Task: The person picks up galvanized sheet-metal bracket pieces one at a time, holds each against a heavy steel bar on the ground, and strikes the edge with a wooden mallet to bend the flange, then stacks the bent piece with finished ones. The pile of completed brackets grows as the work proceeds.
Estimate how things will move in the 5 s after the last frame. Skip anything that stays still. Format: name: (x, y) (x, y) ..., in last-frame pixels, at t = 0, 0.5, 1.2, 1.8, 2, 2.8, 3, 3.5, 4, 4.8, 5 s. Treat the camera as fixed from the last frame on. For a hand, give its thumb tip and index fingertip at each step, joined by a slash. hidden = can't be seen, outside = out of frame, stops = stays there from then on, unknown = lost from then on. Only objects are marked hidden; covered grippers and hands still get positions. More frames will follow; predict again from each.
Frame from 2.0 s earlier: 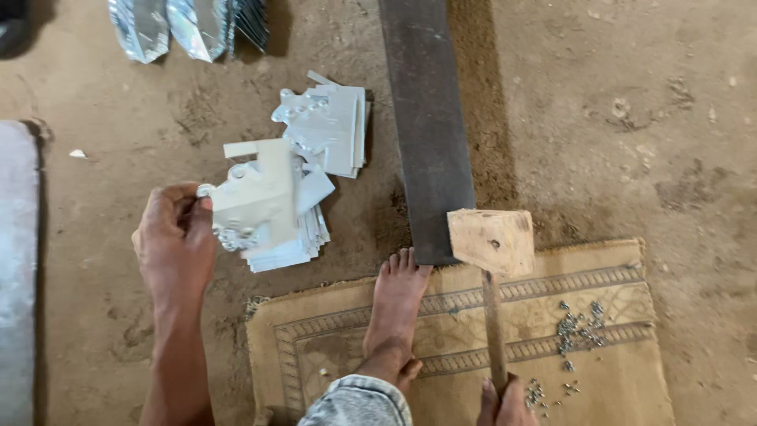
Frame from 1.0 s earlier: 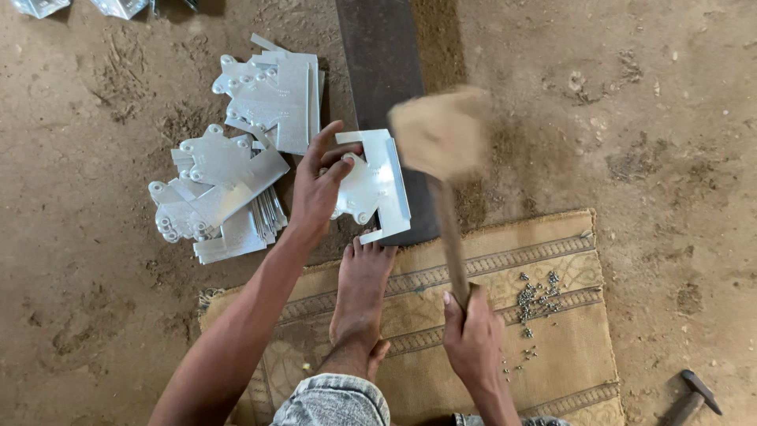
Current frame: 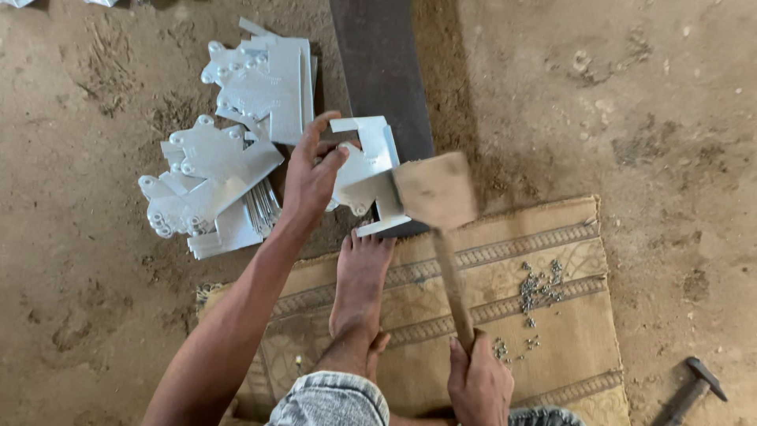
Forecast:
wooden mallet: (436, 205) (521, 142) (511, 188) (525, 221) (449, 198) (493, 208) (430, 149) (481, 143) (459, 147) (487, 190) (485, 189)
galvanized sheet-metal bracket: (365, 173) (372, 177) (369, 177) (368, 178) (369, 176) (369, 178) (371, 177) (371, 177) (361, 176) (264, 72) (264, 72)
galvanized sheet-metal bracket: (225, 164) (225, 164) (225, 164) (225, 164) (225, 164) (225, 164) (225, 164) (225, 164) (225, 164) (248, 170) (353, 182)
left hand: (344, 151)/(337, 114) (344, 153)/(339, 119) (344, 154)/(339, 123) (344, 155)/(339, 124) (343, 157)/(339, 124) (342, 158)/(340, 127) (342, 158)/(340, 127) (342, 158)/(340, 129) (337, 153)/(335, 124) (215, 170)/(199, 168) (314, 175)/(310, 177)
right hand: (456, 352)/(470, 345) (460, 299)/(466, 301) (460, 322)/(470, 326) (466, 354)/(478, 352) (456, 354)/(474, 344) (465, 329)/(478, 329) (466, 316)/(480, 311) (470, 290)/(483, 287) (469, 296)/(487, 289) (469, 326)/(488, 313) (467, 331)/(482, 323)

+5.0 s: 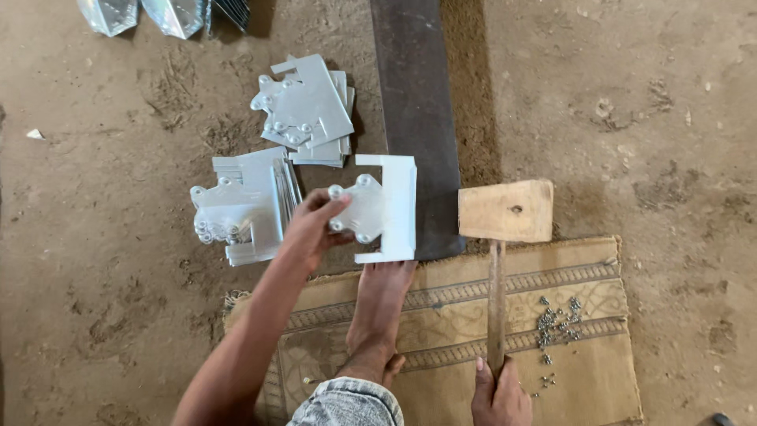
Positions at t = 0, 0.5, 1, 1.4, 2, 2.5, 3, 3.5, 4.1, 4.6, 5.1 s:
wooden mallet: (504, 224) (547, 182) (457, 192) (490, 230) (473, 155) (527, 198) (494, 208) (534, 292) (522, 237) (447, 164) (550, 175)
galvanized sheet-metal bracket: (378, 208) (394, 203) stops
left hand: (344, 199)/(339, 200) (377, 189)/(368, 168) (376, 183)/(366, 152) (376, 187)/(364, 155) (378, 184)/(366, 152) (374, 187)/(365, 158) stops
right hand: (479, 364)/(495, 358) (481, 327)/(489, 327) (472, 341)/(483, 348) (477, 381)/(493, 377) (470, 322)/(482, 321) (470, 331)/(481, 333) (476, 373)/(490, 369) (475, 385)/(497, 380) (480, 359)/(490, 358) (475, 323)/(484, 331) (480, 336)/(485, 337)

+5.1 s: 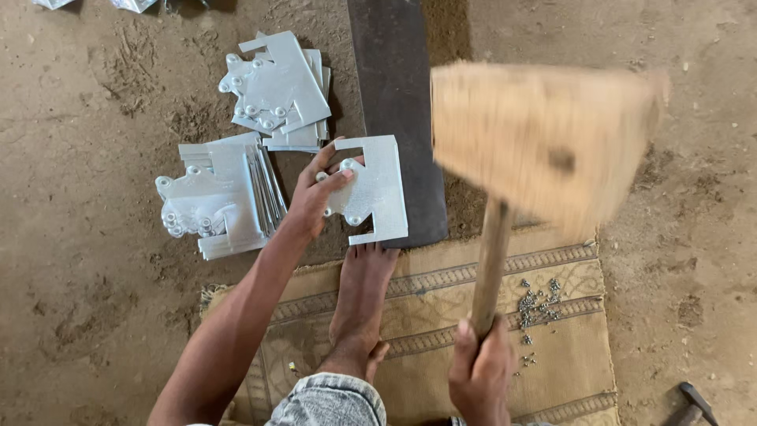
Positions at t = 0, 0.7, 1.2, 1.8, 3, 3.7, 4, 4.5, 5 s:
wooden mallet: (532, 156) (463, 213) (462, 215) (463, 217) (444, 155) (459, 225) (452, 202) (548, 176) (470, 182)
galvanized sheet-metal bracket: (369, 189) (354, 180) (279, 71) stops
galvanized sheet-metal bracket: (216, 200) (216, 200) (216, 200) (204, 191) (376, 194) stops
left hand: (351, 174)/(343, 140) (332, 159)/(330, 131) (190, 182)/(145, 149) (143, 188)/(139, 181) (361, 176)/(344, 136) (360, 179)/(344, 139) (359, 179)/(344, 142) (359, 180)/(346, 142) (360, 179)/(338, 140)
right hand: (463, 321)/(468, 321) (460, 351)/(475, 341) (454, 338)/(469, 328) (453, 340)/(466, 335) (455, 312)/(466, 316) (455, 369)/(469, 368) (452, 353)/(466, 348) (455, 317)/(464, 320) (452, 348)/(466, 345)

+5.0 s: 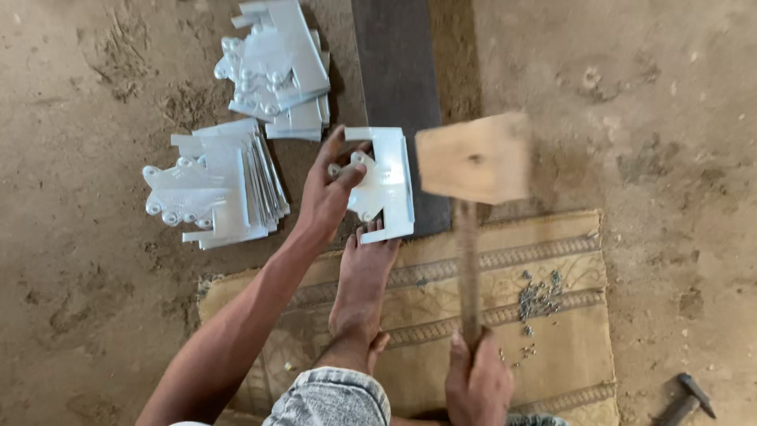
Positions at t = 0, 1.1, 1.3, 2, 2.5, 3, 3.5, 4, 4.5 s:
wooden mallet: (473, 173) (485, 217) (444, 166) (447, 117) (464, 188) (494, 172) (431, 132) (477, 132) (494, 150)
galvanized sheet-metal bracket: (377, 185) (370, 171) (369, 169) (371, 173) (371, 176) (397, 173) (399, 174) (404, 172) (398, 175)
left hand: (361, 167)/(339, 128) (350, 159)/(336, 123) (350, 158)/(336, 122) (349, 158)/(338, 123) (359, 179)/(327, 125) (417, 212)/(399, 133) (411, 212)/(387, 133) (421, 206)/(401, 128) (417, 212)/(389, 136)
right hand: (453, 341)/(468, 338) (458, 346)/(470, 343) (458, 328)/(469, 331) (461, 293)/(476, 296) (457, 322)/(470, 325) (444, 313)/(452, 314) (442, 304)/(453, 303) (456, 304)/(468, 299) (471, 303)/(480, 302)

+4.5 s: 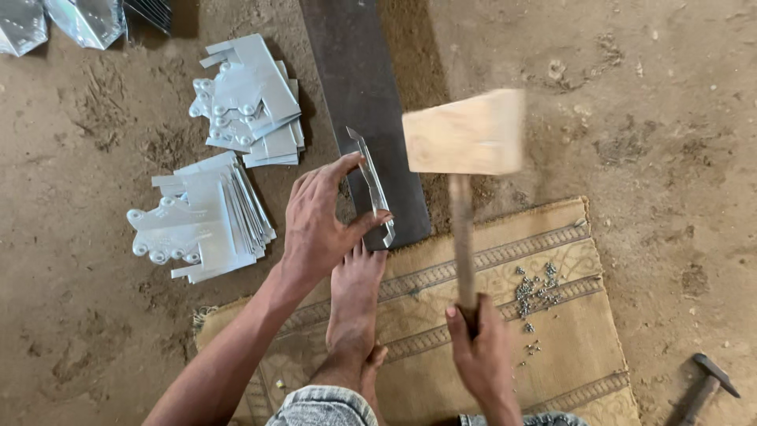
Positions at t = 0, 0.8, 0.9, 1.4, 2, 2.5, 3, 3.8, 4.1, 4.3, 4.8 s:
wooden mallet: (464, 150) (382, 141) (395, 135) (401, 166) (438, 179) (435, 196) (465, 143) (518, 230) (510, 255) (430, 216) (485, 177)
galvanized sheet-metal bracket: (371, 187) (372, 191) (368, 188) (310, 173) (251, 111) stops
galvanized sheet-metal bracket: (193, 226) (193, 226) (193, 226) (193, 226) (202, 221) (304, 190) (360, 208) (353, 194) stops
left hand: (389, 221)/(351, 151) (388, 219)/(358, 153) (385, 220)/(354, 154) (279, 177)/(256, 135) (164, 224)/(132, 220) (257, 199)/(255, 190) (337, 190)/(335, 165) (325, 175)/(311, 141) (325, 176)/(310, 141) (328, 179)/(314, 145) (330, 179)/(315, 145)
right hand: (461, 305)/(471, 302) (427, 300)/(444, 270) (431, 299)/(452, 266) (434, 314)/(451, 284) (450, 325)/(456, 302) (444, 331)/(455, 325) (465, 323)/(464, 321) (458, 346)/(467, 347) (463, 367)/(475, 361) (453, 361)/(468, 352) (442, 309)/(458, 308)

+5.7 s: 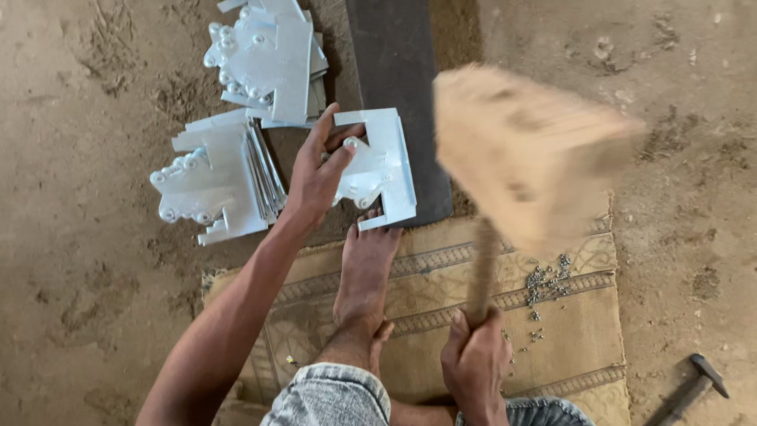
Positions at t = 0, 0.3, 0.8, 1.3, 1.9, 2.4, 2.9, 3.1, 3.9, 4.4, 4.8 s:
wooden mallet: (520, 168) (524, 199) (476, 188) (457, 229) (441, 184) (466, 104) (484, 163) (486, 178) (469, 166) (445, 129) (490, 190)
galvanized sheet-metal bracket: (375, 169) (376, 170) (377, 170) (374, 169) (372, 171) (375, 173) (284, 76) (276, 70) stops
galvanized sheet-metal bracket: (215, 186) (215, 186) (215, 186) (215, 186) (215, 186) (215, 186) (215, 186) (215, 186) (376, 166) stops
left hand: (350, 147)/(334, 105) (350, 148)/(332, 106) (350, 150)/(331, 106) (344, 155)/(329, 111) (344, 154)/(330, 112) (345, 154)/(330, 111) (234, 51)/(216, 25) (180, 157)/(146, 137) (349, 150)/(352, 144) (364, 160)/(346, 116) (359, 158)/(337, 115)
right hand: (458, 305)/(476, 305) (460, 325)/(477, 321) (464, 344)/(484, 334) (458, 350)/(471, 345) (462, 307)/(480, 307) (473, 280)/(484, 279) (476, 304)/(493, 301) (471, 309)/(484, 305) (467, 306)/(482, 298) (463, 292)/(474, 293) (471, 333)/(490, 325)

